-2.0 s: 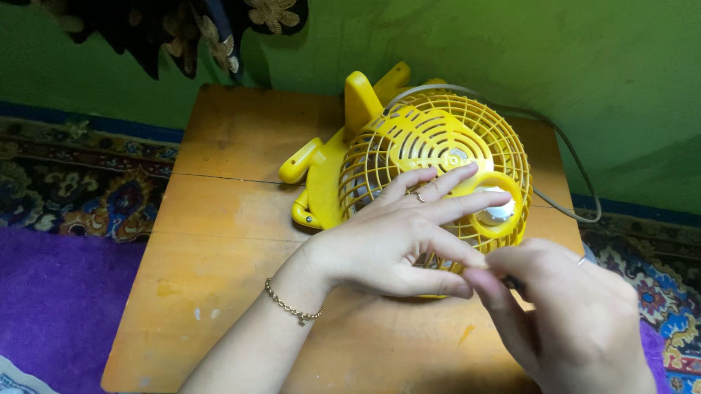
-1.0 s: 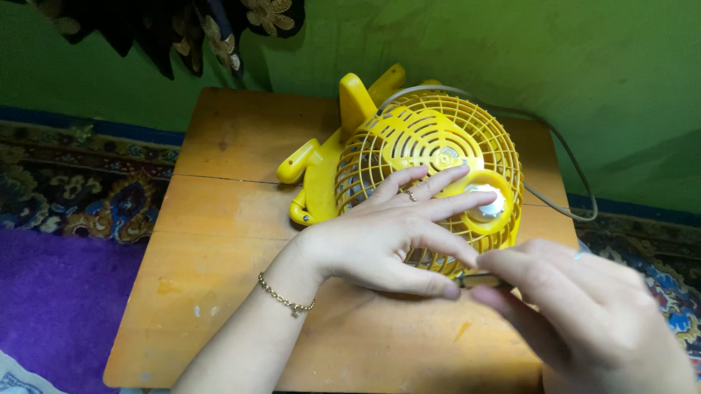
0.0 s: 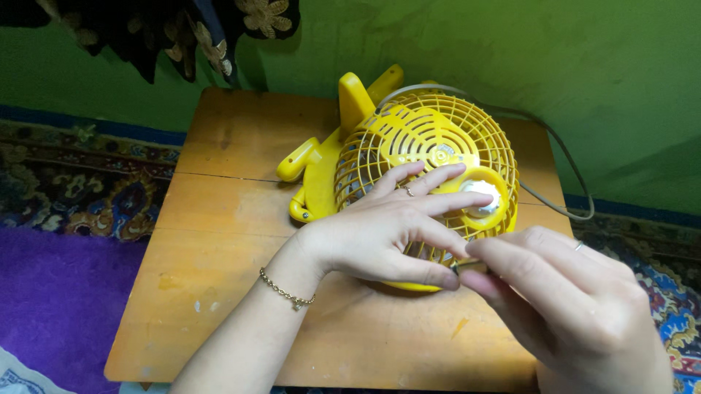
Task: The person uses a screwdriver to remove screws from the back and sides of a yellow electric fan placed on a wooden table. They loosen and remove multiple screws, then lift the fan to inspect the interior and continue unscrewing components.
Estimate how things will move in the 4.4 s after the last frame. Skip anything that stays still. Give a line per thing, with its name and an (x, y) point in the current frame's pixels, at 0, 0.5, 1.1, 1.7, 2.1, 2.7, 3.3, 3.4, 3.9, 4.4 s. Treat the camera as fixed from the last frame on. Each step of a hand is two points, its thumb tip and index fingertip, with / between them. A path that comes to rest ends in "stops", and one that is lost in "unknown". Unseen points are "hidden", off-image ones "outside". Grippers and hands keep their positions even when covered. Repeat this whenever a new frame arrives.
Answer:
yellow and black screwdriver: (469, 266) (456, 266) (468, 285) (480, 265) (453, 284) (461, 265) (476, 270) (473, 267) (457, 281) (459, 282)
left hand: (448, 289)/(462, 269) (448, 286)/(466, 272) (443, 290)/(475, 266) (450, 283)/(472, 266) (447, 294)/(467, 276) (450, 295)/(469, 268) (447, 294)/(469, 272) (445, 291)/(469, 270) (444, 294)/(465, 279) (438, 306)/(460, 275)
right hand: (476, 276)/(483, 246) (476, 288)/(465, 268) (475, 295)/(491, 267) (465, 266)/(487, 249) (456, 291)/(458, 263) (464, 268)/(495, 253) (458, 273)/(485, 241) (460, 271)/(491, 241) (478, 292)/(465, 262) (459, 292)/(474, 264)

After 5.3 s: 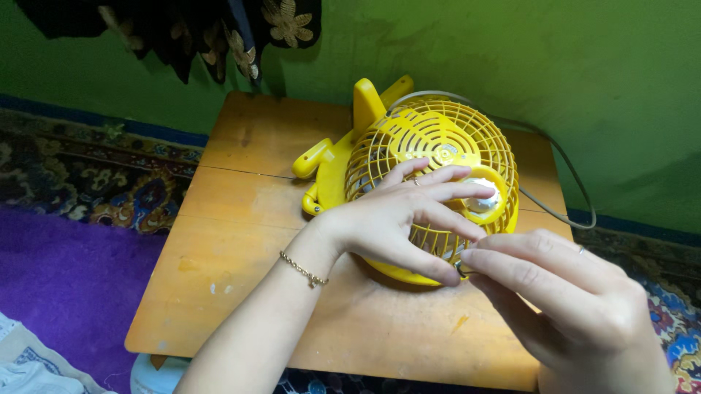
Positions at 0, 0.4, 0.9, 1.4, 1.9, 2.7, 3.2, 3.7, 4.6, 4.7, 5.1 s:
yellow electric fan: (423, 175) (422, 178) (422, 178) (422, 182) (423, 181) (424, 181) (422, 181) (423, 181) (424, 181) (425, 180) (421, 190)
yellow and black screwdriver: (464, 268) (464, 268) (463, 268) (464, 262) (467, 273) (463, 261) (460, 254) (475, 247) (459, 259) (463, 261) (588, 271)
left hand: (448, 290)/(478, 247) (448, 274)/(465, 263) (450, 280)/(477, 249) (454, 278)/(488, 204) (452, 280)/(472, 257) (453, 280)/(469, 258) (458, 281)/(485, 234) (457, 280)/(469, 245) (454, 285)/(469, 256) (454, 282)/(476, 247) (465, 244)/(487, 192)
right hand: (480, 274)/(476, 252) (489, 281)/(456, 261) (479, 277)/(477, 262) (467, 275)/(459, 248) (479, 275)/(475, 260) (485, 279)/(461, 268) (478, 258)/(469, 242) (470, 255)/(468, 233) (486, 269)/(462, 258) (479, 259)/(459, 247) (639, 233)/(632, 223)

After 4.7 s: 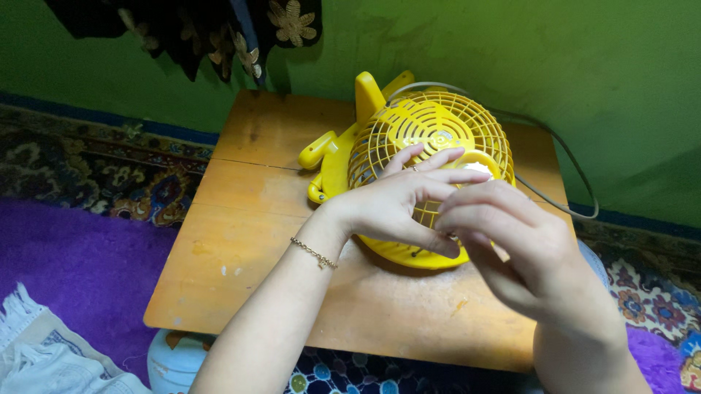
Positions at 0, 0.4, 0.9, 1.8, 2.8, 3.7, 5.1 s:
yellow electric fan: (422, 169) (418, 178) (418, 178) (417, 178) (414, 190) (417, 183) (418, 183)
yellow and black screwdriver: (453, 235) (577, 251) (485, 311) (515, 293) (588, 289) (520, 265) (523, 270)
left hand: (450, 263)/(470, 231) (458, 226)/(480, 179) (446, 172)/(472, 148) (322, 222)/(327, 194) (425, 320)/(412, 277) (474, 276)/(497, 270) (485, 276)/(494, 276)
right hand: (469, 235)/(449, 221) (623, 213)/(616, 204) (481, 244)/(482, 245) (510, 233)/(510, 219) (650, 294)/(648, 283) (562, 253)/(531, 256) (556, 249)/(547, 239)

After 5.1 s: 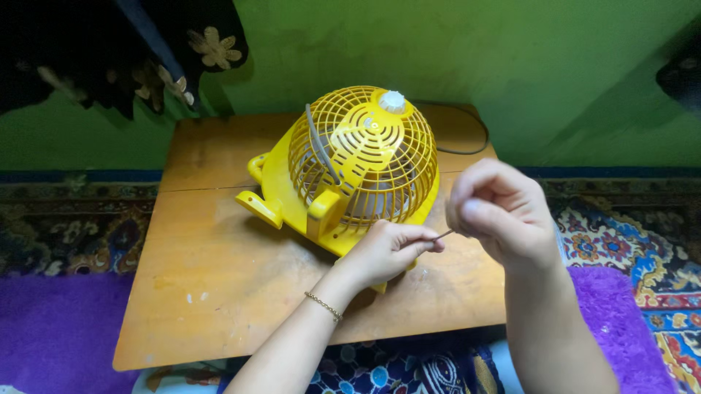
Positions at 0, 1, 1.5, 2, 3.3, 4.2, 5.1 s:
yellow and black screwdriver: (451, 232) (446, 225) (430, 245) (447, 231) (440, 242) (453, 228) (441, 227)
left hand: (433, 246)/(442, 244) (428, 244)/(436, 242) (430, 252)/(440, 250) (432, 247)/(442, 242) (429, 250)/(442, 242) (429, 242)/(428, 234) (431, 243)/(419, 238)
right hand: (474, 207)/(466, 200) (463, 220)/(465, 192) (465, 222)/(455, 225) (466, 209)/(472, 195) (500, 231)/(488, 236) (457, 194)/(467, 178) (448, 214)/(466, 198)

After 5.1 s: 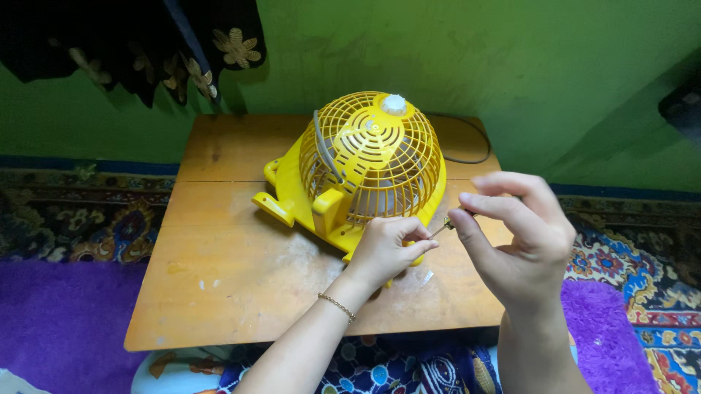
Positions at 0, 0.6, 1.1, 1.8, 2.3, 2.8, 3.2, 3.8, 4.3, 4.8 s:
yellow and black screwdriver: (449, 223) (458, 216) (453, 219) (447, 209) (442, 209) (438, 217) (442, 214) (430, 209) (413, 202) (362, 220)
left hand: (437, 245)/(425, 240) (435, 244)/(427, 237) (430, 242)/(438, 234) (433, 239)/(430, 230) (434, 240)/(423, 233) (433, 240)/(432, 230) (432, 238)/(433, 232) (435, 238)/(418, 237) (431, 233)/(413, 233) (421, 222)/(415, 225)
right hand: (456, 212)/(473, 197) (465, 195)/(484, 185) (455, 204)/(468, 187) (452, 187)/(459, 170) (443, 200)/(451, 181) (444, 206)/(443, 188) (447, 200)/(447, 183) (454, 211)/(459, 174) (425, 254)/(421, 239) (423, 245)/(421, 238)

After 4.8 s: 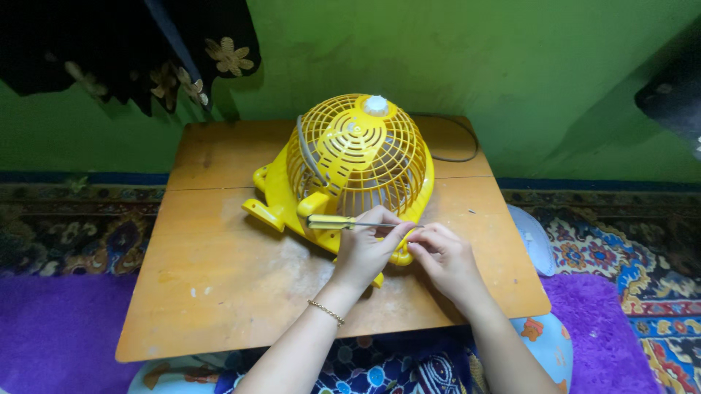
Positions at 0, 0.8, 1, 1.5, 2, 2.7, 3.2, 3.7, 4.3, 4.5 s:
yellow electric fan: (350, 176) (350, 176) (350, 176) (350, 176) (350, 176) (350, 176) (350, 176) (357, 186) (367, 205) (363, 202)
yellow and black screwdriver: (350, 223) (352, 234) (351, 235) (350, 236) (351, 237) (403, 243) (441, 252) (434, 249) (460, 235) (459, 235)
left hand: (409, 224)/(403, 227) (413, 225)/(399, 230) (414, 226)/(400, 230) (413, 226)/(399, 232) (412, 227)/(398, 232) (413, 250)/(401, 230) (254, 191)/(254, 187) (289, 214)/(279, 192) (330, 282)/(331, 260) (328, 282)/(329, 260)
right hand: (412, 246)/(411, 239) (493, 210)/(494, 205) (486, 214)/(487, 208) (484, 212)/(485, 206) (488, 205)/(489, 198) (407, 258)/(396, 230) (448, 259)/(444, 231) (441, 257)/(435, 228) (472, 243)/(472, 222) (472, 246)/(471, 225)

